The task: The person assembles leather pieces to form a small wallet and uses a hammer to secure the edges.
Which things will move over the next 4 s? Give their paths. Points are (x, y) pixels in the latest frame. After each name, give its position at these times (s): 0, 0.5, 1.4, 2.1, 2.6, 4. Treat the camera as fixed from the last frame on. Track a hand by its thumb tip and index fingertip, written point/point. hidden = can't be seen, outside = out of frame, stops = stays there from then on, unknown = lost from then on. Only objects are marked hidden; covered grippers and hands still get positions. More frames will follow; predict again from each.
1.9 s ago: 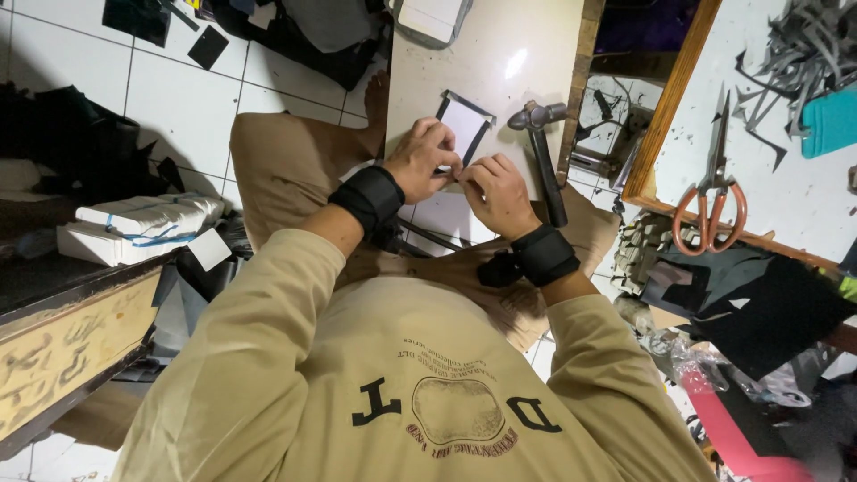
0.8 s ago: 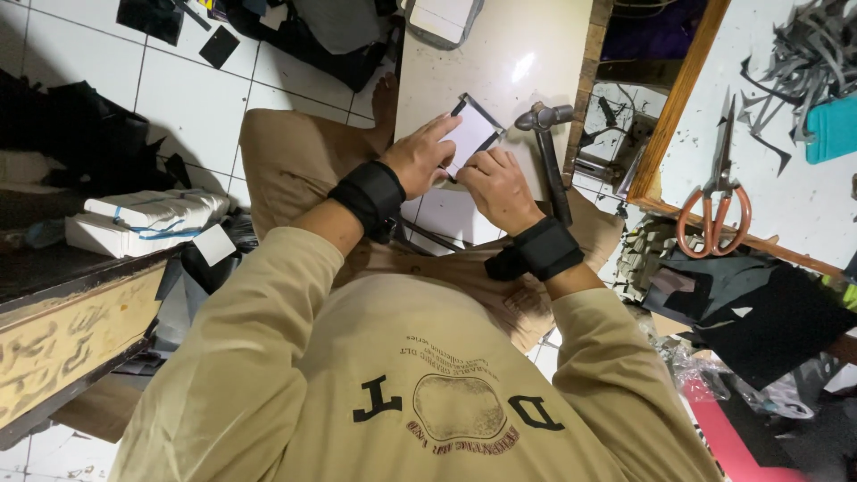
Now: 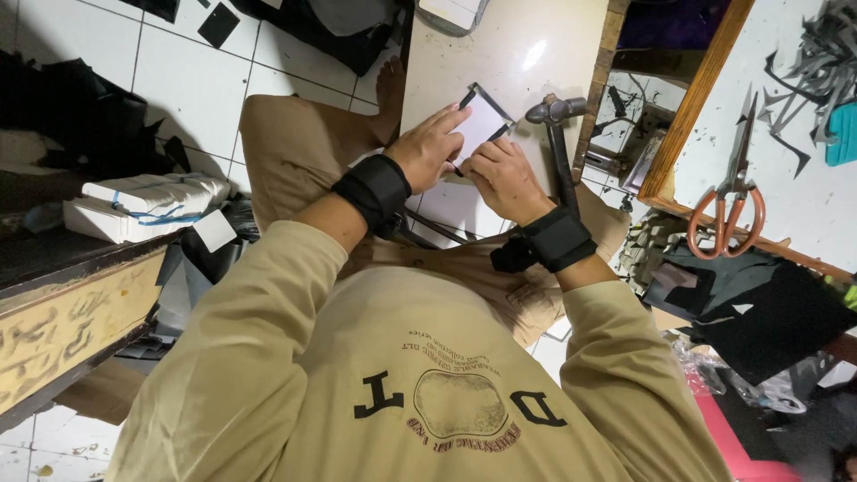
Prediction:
ball-peen hammer with black handle: (558, 145) (558, 145) (558, 145) (558, 145) (562, 142) (482, 194)
left hand: (450, 167)/(448, 156) (442, 158)/(448, 155) (448, 169)/(442, 161) (442, 174)/(441, 163) (446, 171)/(434, 161) (424, 140)/(465, 121)
right hand: (472, 176)/(465, 172) (471, 179)/(472, 170) (461, 174)/(457, 169) (460, 171)/(457, 160) (537, 139)/(557, 125) (466, 191)/(482, 184)

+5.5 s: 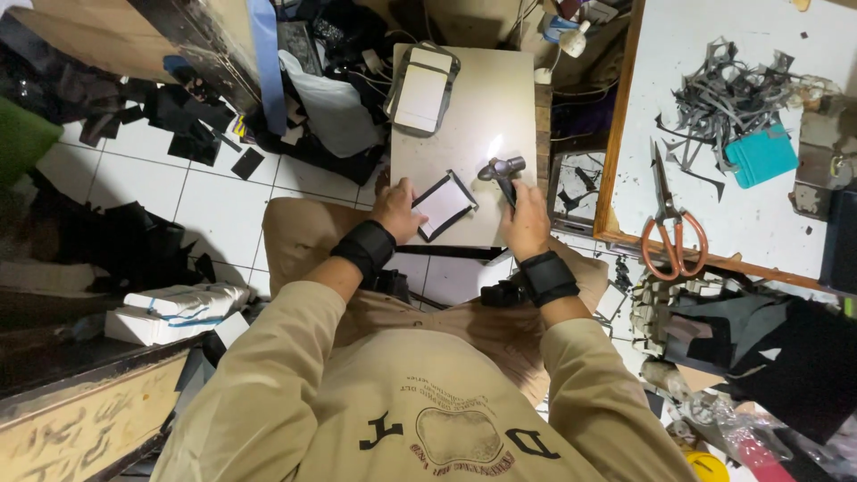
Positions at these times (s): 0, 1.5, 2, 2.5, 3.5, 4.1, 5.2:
black leather wallet piece with white backing: (442, 206) (449, 224) (447, 230) (446, 230) (445, 233) (444, 234) (445, 227)
left hand: (426, 218)/(412, 196) (446, 204)/(455, 184) (448, 208)/(455, 186) (446, 211)/(445, 191) (443, 213)/(442, 195) (443, 214)/(442, 196) (443, 213)/(438, 186)
right hand: (508, 205)/(514, 183) (462, 208)/(470, 185) (458, 211)/(464, 197) (456, 211)/(461, 197) (454, 214)/(459, 196) (451, 215)/(455, 198) (456, 210)/(465, 191)

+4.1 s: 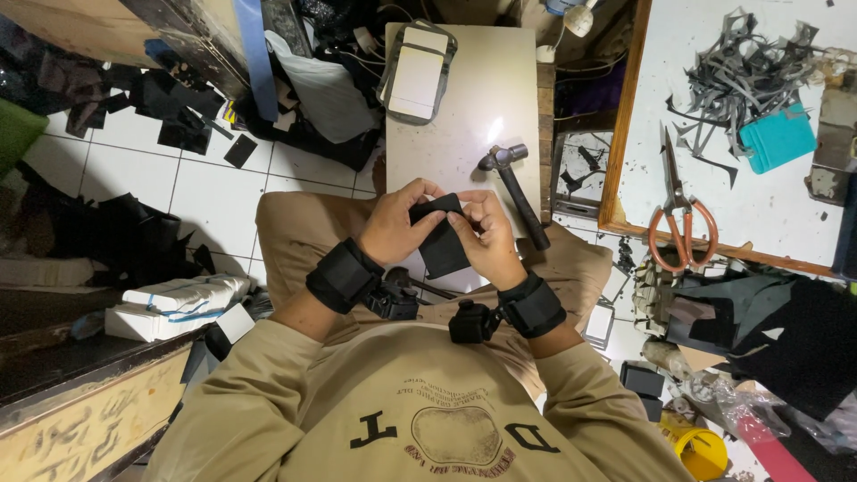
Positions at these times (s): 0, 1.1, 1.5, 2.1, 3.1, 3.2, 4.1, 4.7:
black leather wallet piece with white backing: (443, 236) (444, 228) (444, 229) (443, 230) (452, 214) (453, 214) (459, 228) (474, 247)
left hand: (442, 215)/(441, 197) (442, 214)/(437, 185) (443, 214)/(439, 195) (442, 215)/(438, 198) (438, 205)/(423, 168) (437, 205)/(422, 168) (443, 217)/(429, 182) (456, 235)/(444, 202)
right hand: (451, 215)/(455, 198) (456, 210)/(465, 190) (453, 211)/(462, 192) (453, 213)/(461, 194) (468, 197)/(485, 176) (469, 199)/(486, 176) (479, 215)/(493, 192) (496, 235)/(515, 209)

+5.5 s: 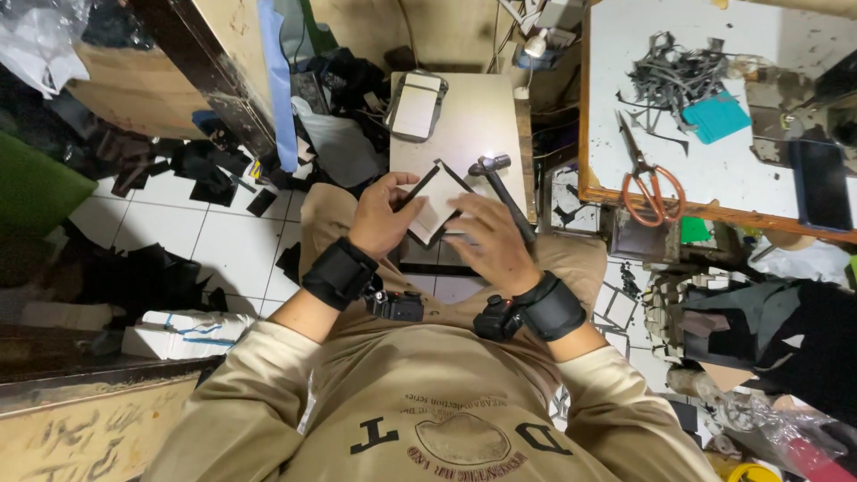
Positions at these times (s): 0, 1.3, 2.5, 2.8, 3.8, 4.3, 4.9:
black leather wallet piece with white backing: (435, 202) (421, 213) (420, 215) stops
left hand: (423, 200)/(417, 182) (433, 240)/(428, 222) (436, 240)/(428, 220) (436, 240)/(428, 219) (438, 239)/(435, 230) (434, 240)/(431, 237) (428, 238)/(429, 229)

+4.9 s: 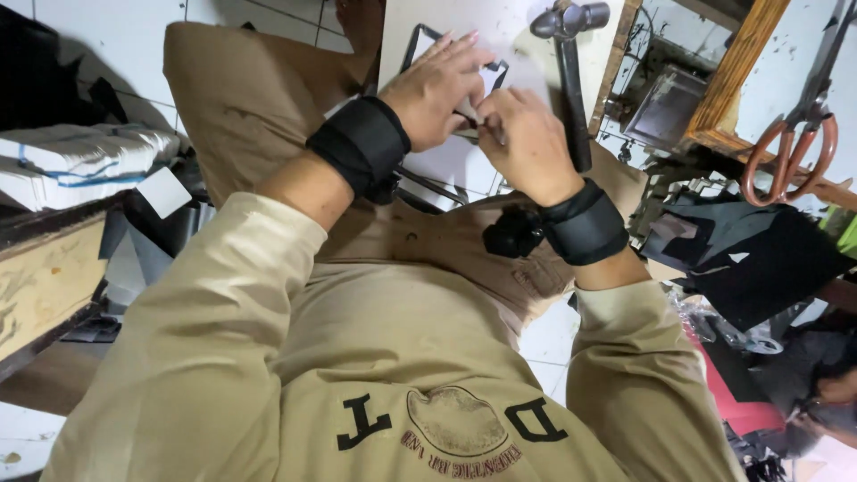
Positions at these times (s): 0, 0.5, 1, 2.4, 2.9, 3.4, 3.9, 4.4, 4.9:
black leather wallet piece with white backing: (453, 75) (454, 73) (455, 72) (466, 66) stops
ball-peen hammer with black handle: (570, 72) (570, 72) (570, 72) (570, 72) (570, 72) (570, 72) (570, 72) (584, 70) (506, 154)
left hand: (459, 116)/(466, 105) (463, 119)/(466, 119) (467, 118)/(469, 100) (457, 116)/(460, 95) (459, 118)/(458, 97) (453, 119)/(460, 93) (464, 117)/(457, 96) (461, 112)/(454, 94) (453, 96)/(458, 94)
right hand: (484, 133)/(485, 116) (488, 127)/(485, 122) (491, 123)/(490, 123) (482, 133)/(484, 128) (480, 127)/(475, 124) (485, 130)/(487, 123) (487, 119)/(487, 114) (577, 84)/(587, 74) (489, 156)/(510, 145)

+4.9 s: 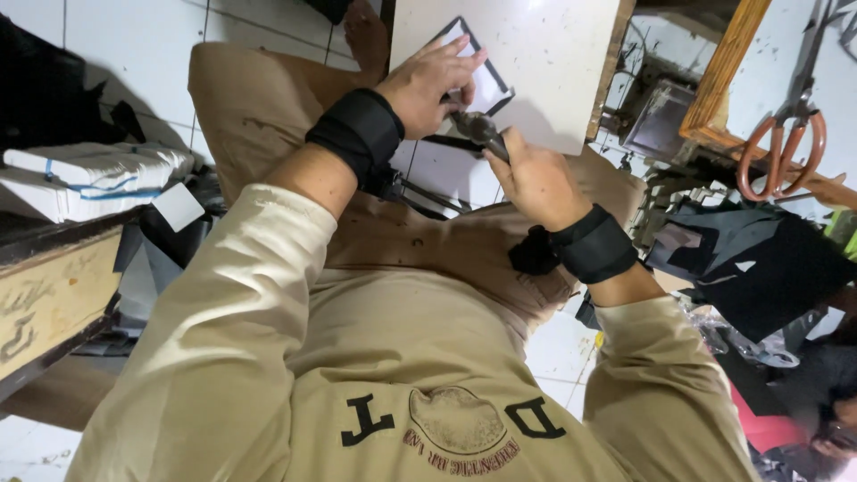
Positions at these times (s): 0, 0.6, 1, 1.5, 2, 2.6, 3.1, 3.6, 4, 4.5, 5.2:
black leather wallet piece with white backing: (465, 74) (467, 69) (468, 81) (463, 106) (533, 81) (553, 101) (559, 110) (552, 112) (510, 106) (449, 88) (452, 90)
ball-peen hammer with black handle: (503, 153) (507, 145) (567, 98) (574, 101) (595, 105) (652, 113) stops
left hand: (453, 102)/(457, 99) (454, 104)/(457, 98) (461, 115)/(490, 53) (442, 127)/(476, 99) (526, 85)/(538, 66) (526, 93)/(536, 73) (518, 100)/(523, 69) (514, 105)/(520, 72) (513, 109)/(534, 71) (438, 151)/(440, 134) (444, 149)/(443, 137)
right hand: (488, 156)/(508, 145) (490, 149)/(510, 136) (555, 112)/(566, 93) (557, 109)/(572, 90) (569, 104)/(586, 87) (582, 111)/(581, 126) (588, 123)/(587, 130) (579, 124)/(579, 133) (526, 122)/(536, 116) (470, 166)/(465, 136) (459, 156)/(465, 151)

